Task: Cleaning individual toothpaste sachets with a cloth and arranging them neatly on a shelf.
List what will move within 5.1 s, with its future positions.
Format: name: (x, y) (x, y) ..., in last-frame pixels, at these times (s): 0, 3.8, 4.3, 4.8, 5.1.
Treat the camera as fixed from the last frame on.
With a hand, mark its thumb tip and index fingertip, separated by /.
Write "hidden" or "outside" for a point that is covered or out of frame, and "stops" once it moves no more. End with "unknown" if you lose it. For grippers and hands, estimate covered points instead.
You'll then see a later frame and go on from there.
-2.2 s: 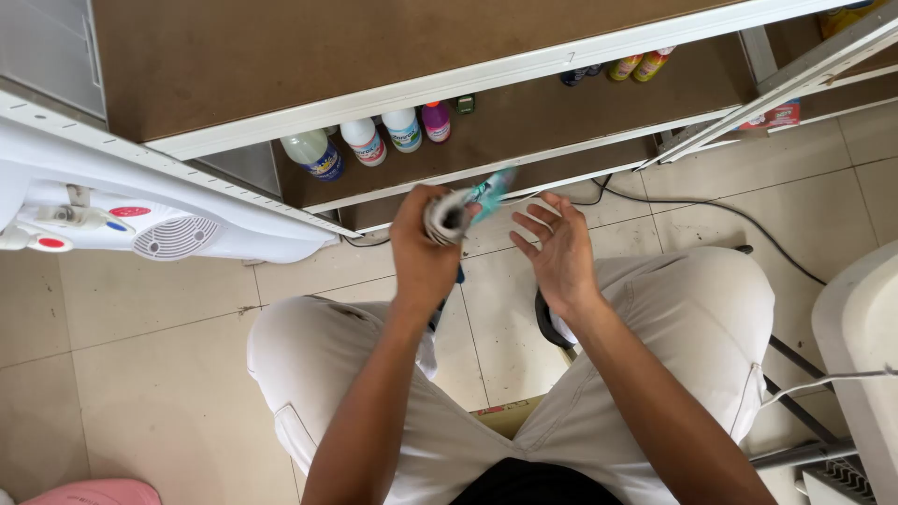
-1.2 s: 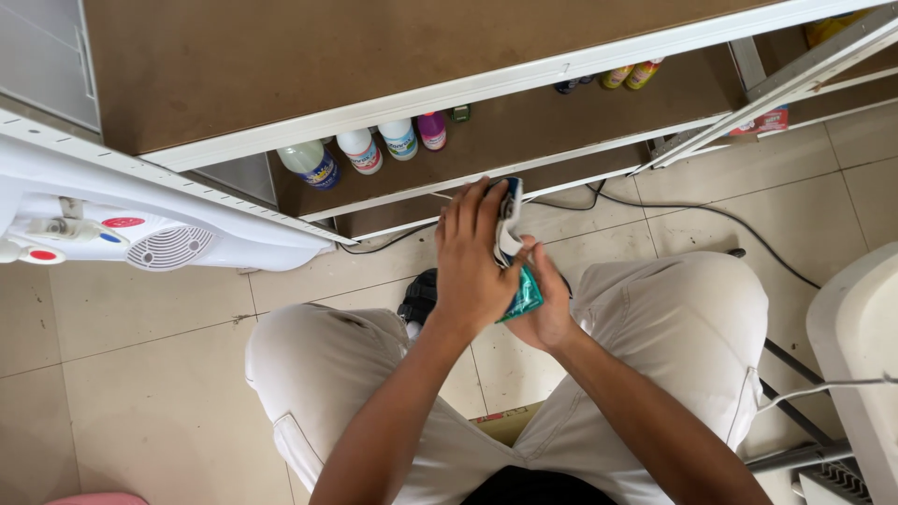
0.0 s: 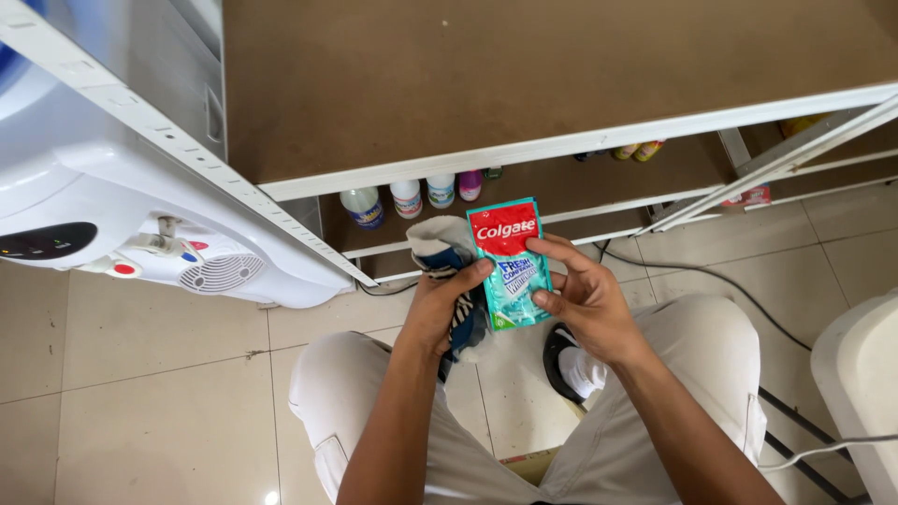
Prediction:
striped cloth with blue trim: (448, 274) hidden hidden (460, 304) (475, 258)
teal and red Colgate sachet: hidden outside outside (818, 311) (619, 254)
right hand: (528, 296)/(527, 245) (881, 359)/outside (873, 377)/outside (844, 360)/(841, 299) (653, 287)/(624, 223)

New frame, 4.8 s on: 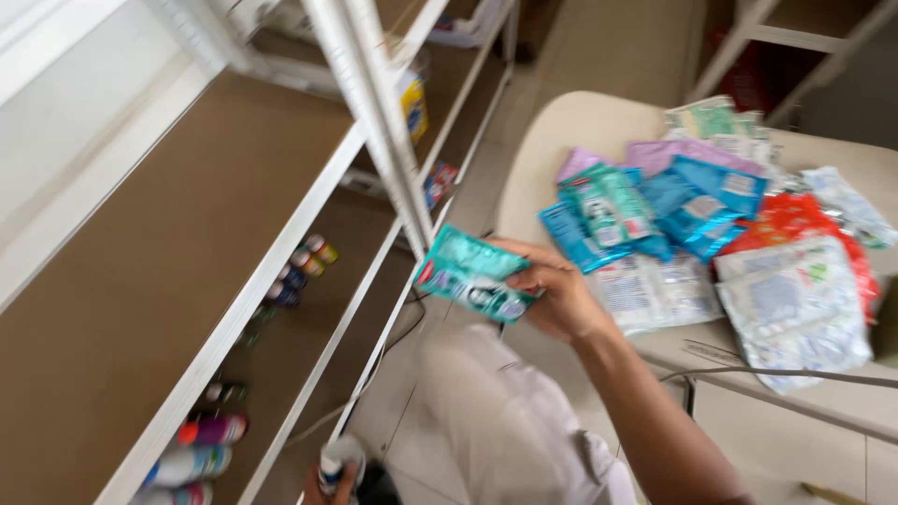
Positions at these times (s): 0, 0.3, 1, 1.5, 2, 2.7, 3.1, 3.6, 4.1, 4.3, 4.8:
striped cloth with blue trim: (341, 466) (235, 493) (281, 436) (262, 441) (248, 439) (260, 438) (279, 433) (292, 416) (300, 421) (288, 419) (266, 434)
teal and red Colgate sachet: (477, 275) (320, 379) (292, 419) (322, 439) (279, 459) (325, 453) (292, 419) (306, 388) (268, 391) (339, 420) (333, 429)
left hand: (353, 471)/(332, 461) (246, 492)/(253, 465) (321, 450)/(241, 421) (313, 437)/(218, 426) (308, 441)/(238, 413) (260, 423)/(243, 418) (328, 453)/(250, 421) (334, 422)/(266, 399) (363, 433)/(280, 399) (346, 422)/(263, 396) (319, 428)/(245, 407)
right hand: (522, 290)/(482, 250) (364, 379)/(308, 347) (328, 421)/(308, 427) (340, 437)/(303, 436) (274, 399)/(255, 459) (341, 436)/(318, 451) (318, 417)/(282, 421) (342, 392)/(308, 397) (340, 399)/(346, 409) (332, 409)/(338, 425) (324, 415)/(330, 435)

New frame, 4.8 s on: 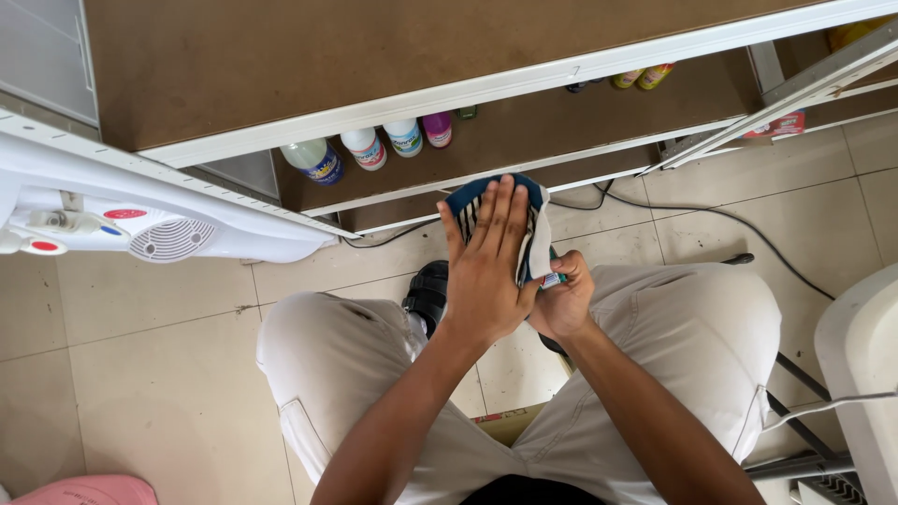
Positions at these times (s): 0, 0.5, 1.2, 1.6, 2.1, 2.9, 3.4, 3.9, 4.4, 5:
striped cloth with blue trim: (511, 224) (529, 244) (528, 248) (525, 258) (513, 240) (527, 265) (513, 253) (522, 264) (518, 262) (500, 255)
teal and red Colgate sachet: (551, 274) (517, 189) (523, 191) (523, 199) (551, 263) (520, 203) (510, 193) (510, 204) (527, 212) (539, 224)
left hand: (552, 265)/(521, 188) (564, 298)/(551, 218) (550, 312)/(568, 235) (540, 325)/(566, 251) (545, 302)/(556, 224) (542, 330)/(572, 267) (533, 320)/(559, 250) (526, 336)/(564, 269) (529, 332)/(559, 262) (527, 323)/(544, 251)
right hand: (549, 254)/(543, 275) (605, 225)/(517, 207) (620, 208)/(534, 205) (629, 207)/(533, 205) (614, 220)/(517, 204) (626, 210)/(528, 201) (614, 228)/(518, 193) (611, 222)/(507, 202) (616, 225)/(502, 213) (634, 219)/(527, 209)

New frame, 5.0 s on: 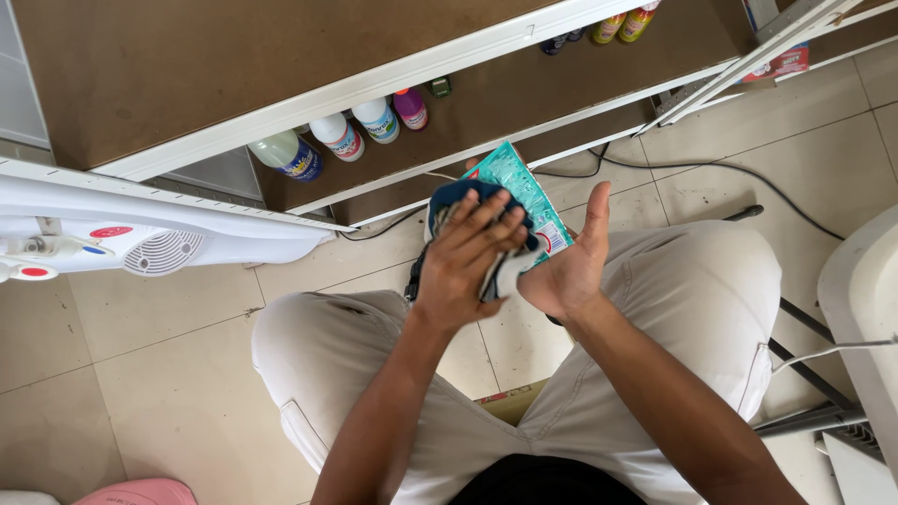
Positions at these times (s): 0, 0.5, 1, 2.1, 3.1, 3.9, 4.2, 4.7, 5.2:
striped cloth with blue trim: (480, 236) (505, 253) (479, 234) (467, 209) (497, 219) (521, 257) (519, 252) (496, 248) (514, 257)
teal and red Colgate sachet: (519, 199) (517, 193) (514, 193) (526, 211) (537, 191) (538, 187) (534, 186) (528, 192) (520, 192)
left hand: (512, 304)/(527, 227) (533, 324)/(553, 248) (517, 297)/(522, 236) (513, 265)/(511, 189) (543, 281)/(529, 192) (533, 324)/(552, 243) (530, 318)/(556, 240) (504, 323)/(535, 249) (530, 336)/(558, 250)
right hand: (619, 183)/(505, 184) (621, 171)/(511, 184) (610, 190)/(502, 191) (561, 237)/(527, 212) (578, 233)/(548, 218) (598, 219)/(550, 192) (588, 221)/(546, 201) (589, 222)/(522, 194) (603, 188)/(520, 188)

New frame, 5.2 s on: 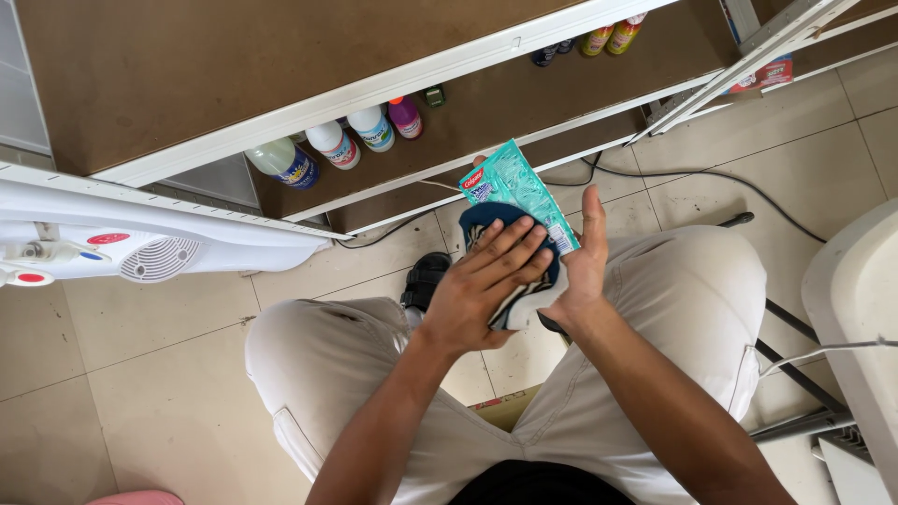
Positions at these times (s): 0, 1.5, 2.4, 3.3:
striped cloth with blue trim: (512, 260) (491, 217) (576, 238) (522, 201)
teal and red Colgate sachet: (516, 196) hidden (544, 169) hidden
left hand: (529, 337)/(555, 252) (549, 249)/(520, 166) (637, 272)/(599, 190) (545, 212)/(524, 137)
right hand: (598, 191)/(516, 192) (595, 202)/(491, 189) (656, 186)/(580, 191) (557, 211)/(528, 213)

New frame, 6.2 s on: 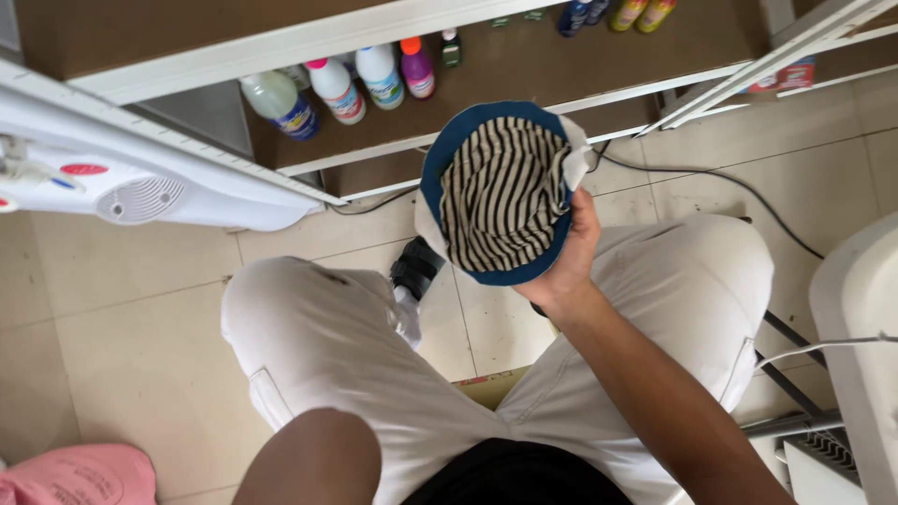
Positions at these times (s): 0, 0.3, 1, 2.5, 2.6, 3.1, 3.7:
striped cloth with blue trim: (502, 194) (508, 188) (514, 170) (491, 196) (552, 240) (541, 207) (486, 169)
teal and red Colgate sachet: hidden hidden (566, 229) (499, 152) (526, 176) (526, 200) (526, 230)
left hand: (81, 464)/(138, 468) (547, 233)/(520, 174) (554, 214)/(532, 135) (464, 196)/(479, 172) (511, 223)/(539, 206) (578, 268)/(544, 167) (527, 222)/(497, 136)
right hand: (568, 185)/(528, 173) (571, 191)/(535, 177) (596, 180)/(516, 158) (570, 171)/(544, 166) (575, 168)/(530, 154) (613, 179)/(539, 143) (590, 180)/(495, 165)

